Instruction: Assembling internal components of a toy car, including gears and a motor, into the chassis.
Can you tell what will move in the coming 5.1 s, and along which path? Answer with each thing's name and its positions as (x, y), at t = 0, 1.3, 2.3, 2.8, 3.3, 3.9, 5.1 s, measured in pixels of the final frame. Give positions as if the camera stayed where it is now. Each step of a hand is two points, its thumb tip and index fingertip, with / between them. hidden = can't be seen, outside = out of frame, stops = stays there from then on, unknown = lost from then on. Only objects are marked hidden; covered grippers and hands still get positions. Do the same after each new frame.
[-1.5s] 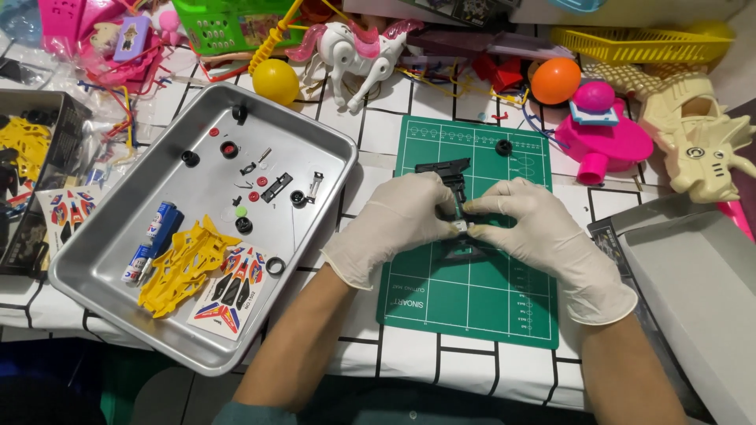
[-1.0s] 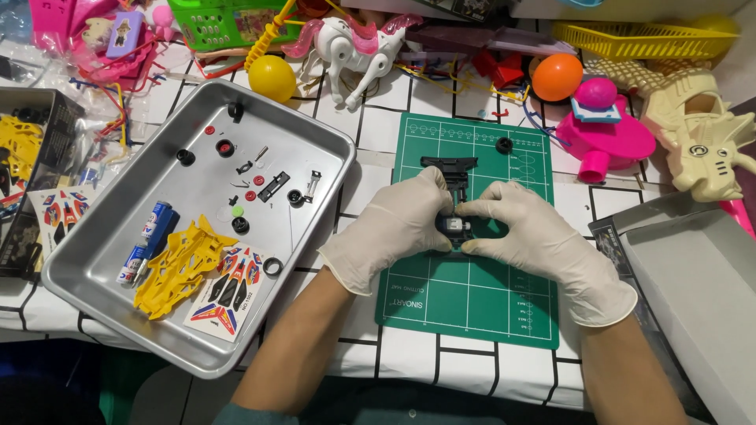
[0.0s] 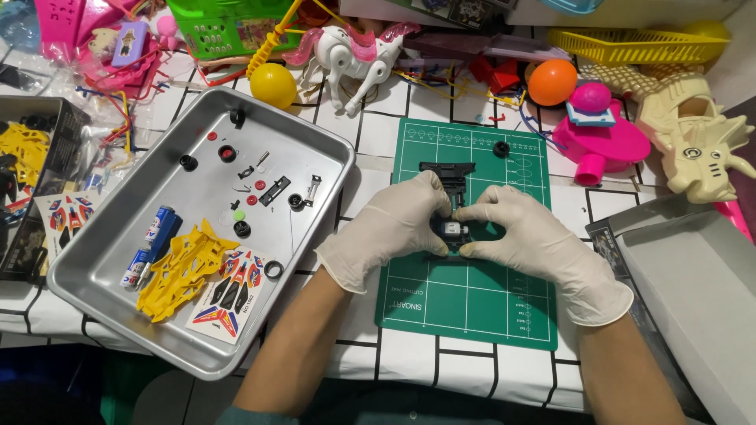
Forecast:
black wheel with metal axle: (501, 150) (501, 150) (501, 150) (501, 150) (501, 150) (501, 150) (518, 162)
left hand: (443, 254)/(444, 222) (432, 228)/(441, 220) (440, 230)/(445, 224) (440, 231)/(445, 225) (442, 231)/(447, 223) (259, 207)/(247, 198) (484, 227)/(492, 222)
right hand: (463, 256)/(456, 219) (458, 232)/(460, 225) (468, 233)/(466, 226) (465, 231)/(464, 224) (466, 229)/(463, 221) (515, 163)/(531, 130) (517, 160)/(516, 151)

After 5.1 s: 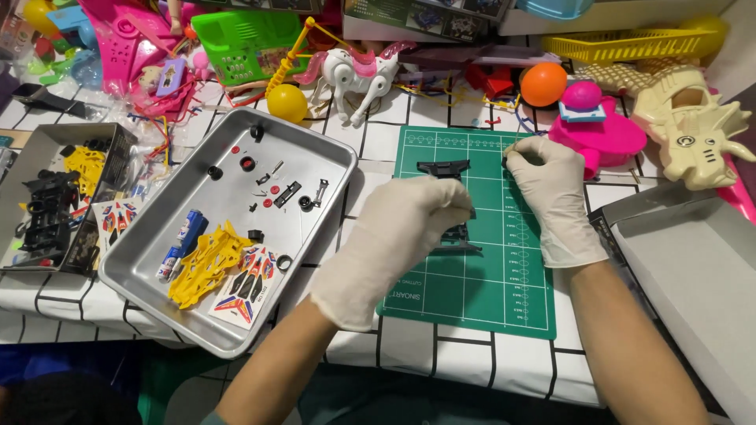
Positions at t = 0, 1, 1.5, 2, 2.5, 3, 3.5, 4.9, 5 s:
black wheel with metal axle: (509, 157) (494, 227) (487, 228) (483, 228) (483, 229) (483, 228) (476, 231) stops
left hand: (465, 211)/(470, 206) (452, 216)/(464, 209) (460, 226)/(447, 218) (461, 229)/(449, 226) (463, 231)/(458, 222) (460, 226)/(447, 224) (449, 222)/(455, 231) (454, 228)/(459, 226) (447, 245)/(459, 227)
right hand: (508, 156)/(506, 147) (509, 226)/(498, 223) (506, 228)/(494, 223) (501, 229)/(491, 225) (500, 230)/(491, 226) (496, 225)/(490, 224) (489, 231)/(483, 227) (487, 230)/(494, 240) (486, 231)/(491, 240)

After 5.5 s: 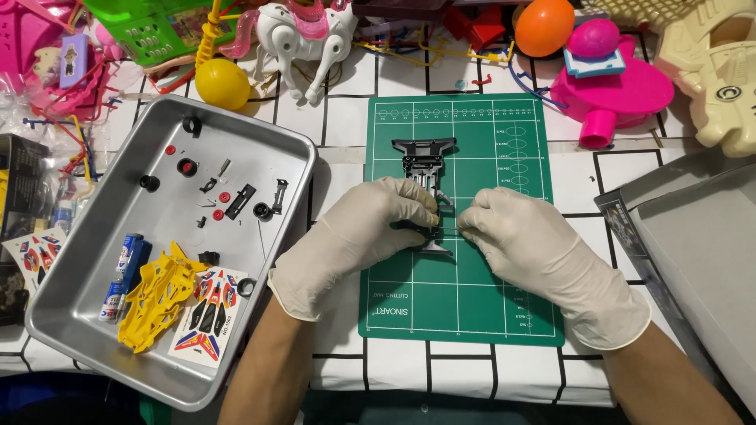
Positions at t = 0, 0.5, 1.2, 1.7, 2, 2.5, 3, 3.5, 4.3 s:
black toy car chassis: (425, 189) (426, 189) (426, 185) (426, 184) (428, 185) (428, 185) (426, 170) (431, 157) (426, 152)
black wheel with metal axle: (452, 228) (452, 229) (450, 217) (450, 215) (451, 215) (450, 218) (454, 195) stops
left hand: (434, 241)/(442, 227) (433, 244)/(442, 230) (431, 238)/(442, 223) (431, 237)/(439, 226) (432, 239)/(441, 229) (435, 238)/(447, 221) (430, 198)/(400, 170) (434, 184)/(401, 154) (439, 180)/(413, 153)
right hand: (466, 232)/(465, 227) (460, 228)/(462, 227) (461, 216)/(461, 218) (466, 218)/(461, 220) (468, 218)/(459, 218) (463, 221)/(456, 218) (463, 195)/(456, 192) (456, 190)/(452, 189) (458, 184)/(456, 182)

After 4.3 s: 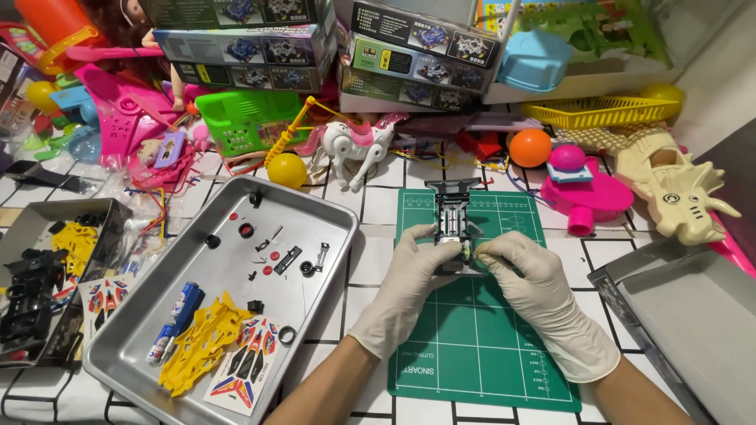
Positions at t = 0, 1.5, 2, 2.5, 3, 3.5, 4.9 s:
black toy car chassis: (452, 224) (447, 222) (451, 220) (447, 218) (449, 217) (452, 218) (447, 179)
small silver motor: (449, 241) (445, 248) (445, 249) (445, 247) (446, 245) (448, 247) (450, 205)
left hand: (465, 243)/(440, 227) (463, 257)/(436, 225) (466, 258)/(451, 231) (468, 256)/(450, 228) (468, 253)/(455, 233) (471, 254)/(457, 236) (475, 209)/(457, 186)
right hand: (477, 251)/(476, 249) (485, 259)/(477, 246) (476, 259)/(471, 261) (480, 258)/(472, 255) (471, 253)/(470, 250) (472, 258)/(469, 260) (485, 195)/(476, 184)

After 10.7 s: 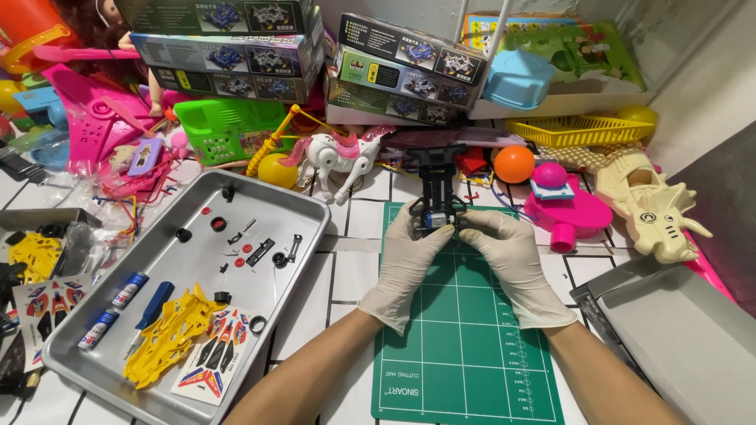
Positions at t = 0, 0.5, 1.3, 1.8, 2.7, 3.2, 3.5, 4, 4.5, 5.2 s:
left hand: (458, 226)/(435, 199) (456, 226)/(435, 197) (442, 232)/(426, 196) (439, 233)/(422, 195) (446, 233)/(433, 197) (445, 230)/(427, 193) (446, 231)/(427, 194) stops

